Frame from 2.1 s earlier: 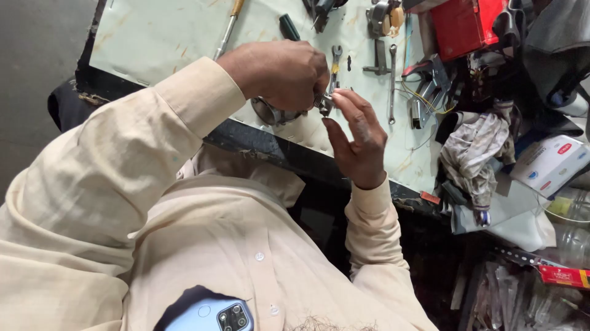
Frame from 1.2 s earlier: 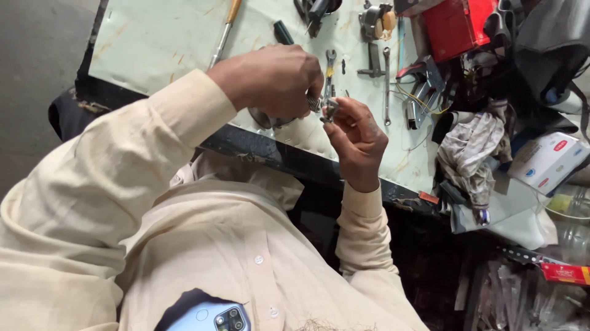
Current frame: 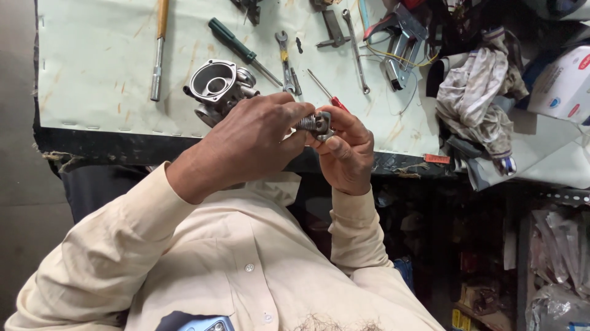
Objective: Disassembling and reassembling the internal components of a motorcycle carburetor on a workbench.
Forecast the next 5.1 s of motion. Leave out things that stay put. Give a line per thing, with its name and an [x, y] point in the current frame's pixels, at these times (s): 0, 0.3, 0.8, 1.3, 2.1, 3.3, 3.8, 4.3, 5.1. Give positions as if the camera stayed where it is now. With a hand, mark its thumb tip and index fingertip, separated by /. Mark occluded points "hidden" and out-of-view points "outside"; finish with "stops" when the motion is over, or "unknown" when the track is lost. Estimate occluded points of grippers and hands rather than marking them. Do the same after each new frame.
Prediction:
metal coil spring: [307, 123] [307, 126] [303, 124] [303, 125] [302, 126] [292, 124] [282, 131] [285, 128] [287, 134]
small metal throttle cam: [323, 125] [321, 127] [322, 127] [315, 128] [314, 127] [301, 126] [290, 133] [293, 128] [298, 139]
left hand: [303, 136]/[311, 110] [303, 136]/[300, 120] [303, 133]/[298, 122] [303, 132]/[297, 125] [304, 147]/[306, 116] [286, 133]/[285, 112] [274, 140]/[278, 120] [267, 137]/[281, 121] [284, 136]/[282, 128]
right hand: [333, 141]/[327, 109] [333, 143]/[324, 110] [331, 144]/[326, 111] [320, 146]/[318, 112] [320, 144]/[318, 111] [301, 144]/[306, 114] [292, 149]/[293, 119] [297, 140]/[295, 113] [313, 125]/[290, 138]

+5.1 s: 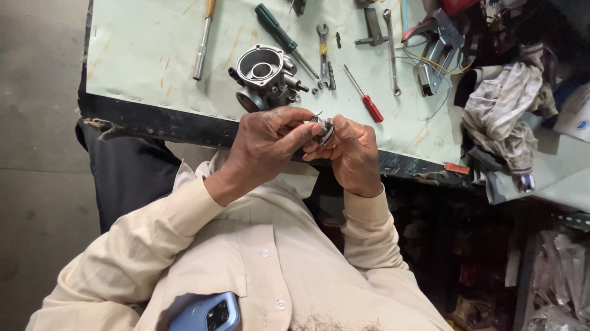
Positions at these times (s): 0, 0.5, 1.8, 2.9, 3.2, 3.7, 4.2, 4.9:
silver carburetor body: [265, 78] [265, 78] [265, 78] [276, 78] [279, 81] [276, 77] [286, 81] [286, 79]
metal coil spring: [316, 126] [319, 124] [317, 134] [312, 91] [312, 91] [308, 92] stops
small metal throttle cam: [326, 131] [328, 128] [326, 136] [324, 95] [324, 94] [320, 95] stops
left hand: [315, 128]/[312, 119] [313, 122]/[312, 125] [315, 122]/[309, 136] [283, 109]/[275, 65] [284, 113]/[279, 72] [287, 113]/[296, 74] [290, 103]/[300, 82] [293, 104]/[297, 88]
right hand: [344, 119]/[317, 130] [316, 142]/[326, 106] [316, 147]/[322, 123] [313, 108]/[318, 88] [313, 109]/[316, 87] [311, 111]/[321, 83] [310, 113]/[323, 83] [316, 113]/[328, 82]

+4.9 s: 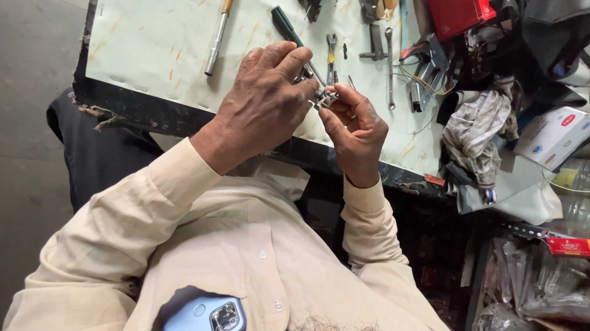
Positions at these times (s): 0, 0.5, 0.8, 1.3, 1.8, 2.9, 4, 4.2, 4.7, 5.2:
silver carburetor body: [301, 77] [306, 72] [308, 70] [307, 70] [308, 68] [303, 93] stops
small metal throttle cam: [327, 97] [326, 94] [323, 94] [323, 91] [322, 93] [321, 87] [320, 95] [322, 90] [340, 95] [342, 98]
right hand: [323, 113]/[337, 85] [318, 112]/[331, 82] [317, 108]/[330, 76] [315, 104]/[327, 85] [306, 110]/[328, 73] [316, 97]/[326, 79] [335, 90]/[326, 85] [315, 99]/[320, 82] [337, 106]/[343, 81] [347, 110]/[346, 80]

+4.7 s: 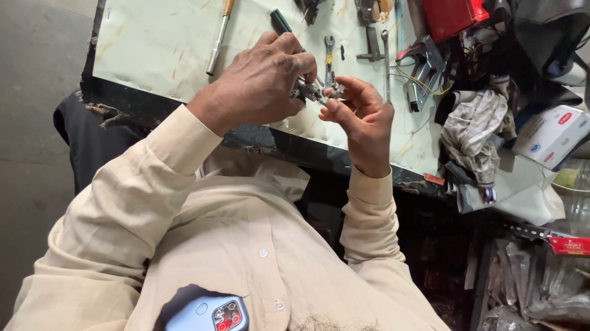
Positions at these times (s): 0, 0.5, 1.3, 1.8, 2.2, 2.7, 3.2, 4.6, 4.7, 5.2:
silver carburetor body: [297, 88] [298, 88] [299, 85] [300, 84] [297, 79] [293, 72] [289, 64] stops
metal coil spring: [310, 91] [310, 91] [314, 91] [314, 90] [315, 92] hidden hidden [267, 129] [269, 130] [291, 126]
small metal throttle cam: [335, 92] [336, 96] [333, 98] [327, 97] [332, 99] [323, 100] [332, 96] [324, 115] [320, 122] [311, 147]
left hand: [295, 104]/[307, 78] [294, 102]/[307, 77] [302, 99]/[308, 77] [302, 97]/[307, 77] [307, 95]/[313, 79] [301, 93]/[303, 92] [283, 159]/[301, 134] [266, 131]/[274, 118] [269, 134]/[280, 117] [287, 129]/[299, 119]
right hand: [332, 102]/[337, 79] [342, 107]/[340, 78] [335, 111]/[339, 82] [320, 112]/[333, 85] [326, 112]/[338, 86] [325, 112]/[331, 91] [339, 109]/[344, 87] [337, 121]/[330, 99] [336, 123]/[324, 105] [288, 138]/[300, 124]

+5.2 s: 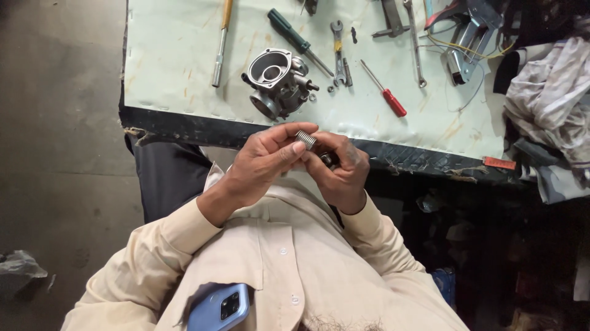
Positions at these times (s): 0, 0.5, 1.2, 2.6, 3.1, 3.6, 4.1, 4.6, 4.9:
silver carburetor body: [278, 83] [278, 83] [268, 117] [285, 129] [287, 130] [291, 134] [287, 136] [285, 138] [286, 132]
metal coil spring: [305, 140] [318, 141] [335, 132] [311, 142] [315, 131] [312, 135] [311, 146] [306, 147] [303, 141]
small metal throttle cam: [328, 159] [339, 158] [354, 152] [331, 162] [339, 151] [336, 151] [338, 162] [332, 160] [324, 156]
left hand: [298, 145]/[316, 130] [306, 150]/[298, 130] [274, 141]/[250, 104] [293, 161]/[262, 99] [287, 143]/[271, 109] [302, 145]/[298, 112] [293, 152]/[287, 119] [300, 154]/[284, 125] [292, 135]/[291, 115]
right hand: [303, 153]/[314, 136] [314, 150]/[327, 132] [334, 140]/[343, 125] [307, 155]/[318, 135] [316, 141]/[318, 124] [315, 148]/[320, 127] [310, 157]/[322, 133] [303, 162]/[314, 134] [302, 162]/[308, 133]

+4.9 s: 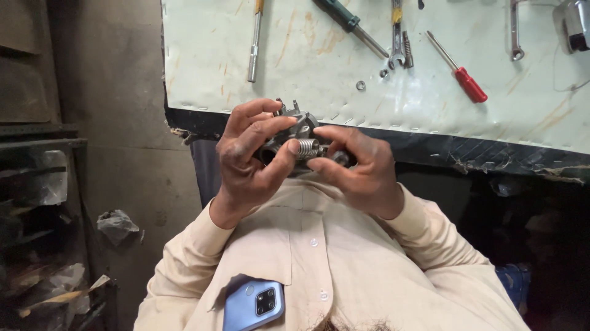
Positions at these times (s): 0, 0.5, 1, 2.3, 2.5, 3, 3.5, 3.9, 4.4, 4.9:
silver carburetor body: [289, 138] [286, 149] [289, 152] [272, 154] [272, 153] [274, 154] [278, 153] stops
metal coil spring: [307, 148] [291, 132] [291, 134] [277, 133] [276, 132] [277, 132] [278, 130] [279, 129] stops
small metal throttle cam: [339, 158] [349, 142] hidden [349, 106] [341, 106] [346, 96] [325, 101] [328, 97] [323, 108] [329, 105]
left hand: [296, 141]/[292, 120] [270, 129]/[275, 109] [273, 130]/[282, 111] [259, 127]/[267, 112] [258, 127]/[266, 112] [260, 128]/[266, 112] [260, 126]/[266, 110] stops
right hand: [314, 165]/[320, 132] [358, 145]/[347, 113] [310, 141]/[303, 126] [358, 111]/[352, 85] [354, 109]/[348, 88] [353, 108]/[357, 82] [339, 129]/[326, 114] [327, 106]/[342, 83] [335, 117]/[326, 83] [325, 113]/[325, 84]

